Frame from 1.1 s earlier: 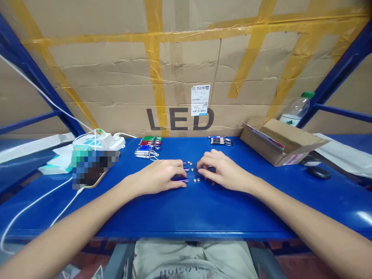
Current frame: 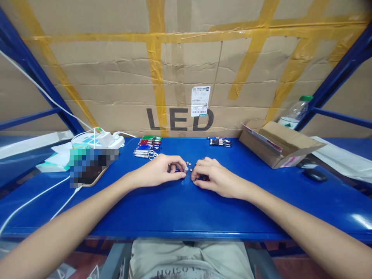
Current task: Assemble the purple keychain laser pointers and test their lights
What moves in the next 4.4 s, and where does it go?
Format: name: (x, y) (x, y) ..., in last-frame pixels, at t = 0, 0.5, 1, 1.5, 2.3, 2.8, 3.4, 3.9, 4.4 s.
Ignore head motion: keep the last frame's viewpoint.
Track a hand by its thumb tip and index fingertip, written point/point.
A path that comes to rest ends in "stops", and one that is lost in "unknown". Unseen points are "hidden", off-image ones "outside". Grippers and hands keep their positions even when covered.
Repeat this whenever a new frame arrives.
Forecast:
right hand: (195, 182)/(195, 183) (198, 182)/(196, 183) (197, 183)/(198, 183) (195, 178)/(196, 180) (192, 177)/(193, 179) (198, 184)/(200, 179) (198, 180)/(200, 180) (197, 177)/(199, 179) (196, 172)/(197, 178)

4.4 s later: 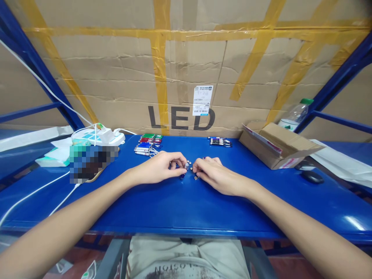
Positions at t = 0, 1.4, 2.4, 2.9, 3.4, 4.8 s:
left hand: (186, 172)/(187, 168) (188, 173)/(188, 168) (191, 174)/(193, 171) (192, 176)/(192, 172) (193, 176)/(193, 173) (191, 174)/(191, 170)
right hand: (196, 171)/(197, 176) (198, 179)/(196, 176) (200, 169)/(201, 160) (199, 171)/(199, 160) (197, 173)/(196, 159) (202, 168)/(194, 167)

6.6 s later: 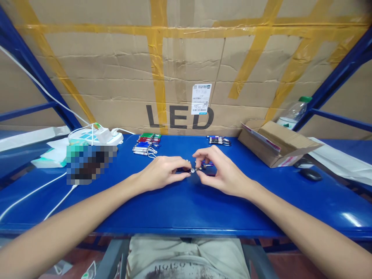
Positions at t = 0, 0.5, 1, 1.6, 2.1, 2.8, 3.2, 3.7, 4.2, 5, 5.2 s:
right hand: (200, 171)/(193, 159) (197, 172)/(190, 159) (201, 166)/(195, 159) (202, 171)/(193, 168) (204, 166)/(198, 164) (205, 178)/(202, 176) (203, 168)/(200, 164) (199, 171)/(196, 166) (198, 171)/(196, 167) stops

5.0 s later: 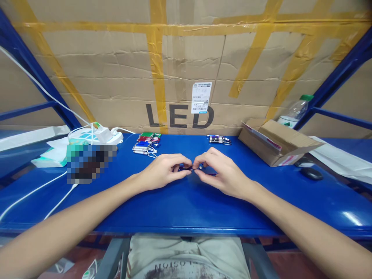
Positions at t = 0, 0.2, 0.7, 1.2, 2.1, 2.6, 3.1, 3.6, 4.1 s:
right hand: (198, 170)/(195, 169) (199, 169)/(195, 169) (206, 162)/(203, 160) (211, 182)/(208, 181) (199, 166)/(197, 165) (199, 166)/(196, 164) (193, 166)/(197, 162) stops

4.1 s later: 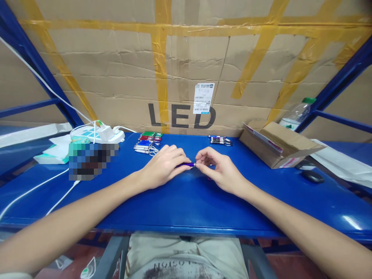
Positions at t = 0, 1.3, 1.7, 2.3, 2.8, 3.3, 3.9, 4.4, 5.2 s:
purple end cap with carabiner: (210, 178) (210, 178) (210, 178) (211, 174) (212, 171) (200, 157) (195, 162) (195, 159) (197, 155)
right hand: (196, 164)/(197, 162) (196, 167)/(198, 162) (204, 174)/(210, 174) (217, 176)/(221, 173) (214, 173)/(220, 172) (200, 158)/(200, 159) (198, 161)/(197, 161) (198, 161)/(191, 159) (199, 157)/(191, 149)

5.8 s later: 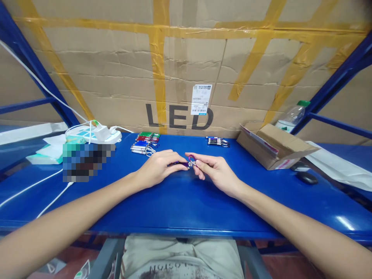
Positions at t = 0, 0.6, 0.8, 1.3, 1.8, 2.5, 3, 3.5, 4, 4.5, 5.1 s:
purple laser pointer barrel: (182, 164) (182, 165) (182, 164) (180, 162) (182, 162) (183, 163) (184, 182) (184, 186) stops
purple end cap with carabiner: (192, 160) (192, 161) (193, 161) (192, 161) (197, 163) (200, 163) (198, 185) (200, 187) stops
left hand: (186, 168)/(188, 165) (187, 168)/(188, 166) (189, 169)/(188, 166) (186, 167)/(187, 163) (184, 166)/(186, 161) (182, 162)/(180, 166) (183, 185)/(185, 184) (183, 189)/(181, 186) (179, 170)/(181, 164) (180, 164)/(180, 162) (184, 168)/(183, 165)
right hand: (194, 161)/(185, 153) (194, 163)/(184, 154) (194, 164)/(185, 155) (194, 164)/(185, 155) (200, 157)/(196, 159) (201, 156)/(200, 160) (205, 182)/(204, 184) (207, 185)/(209, 186) (195, 169)/(189, 170) (194, 172)/(190, 174) (195, 173)/(189, 172)

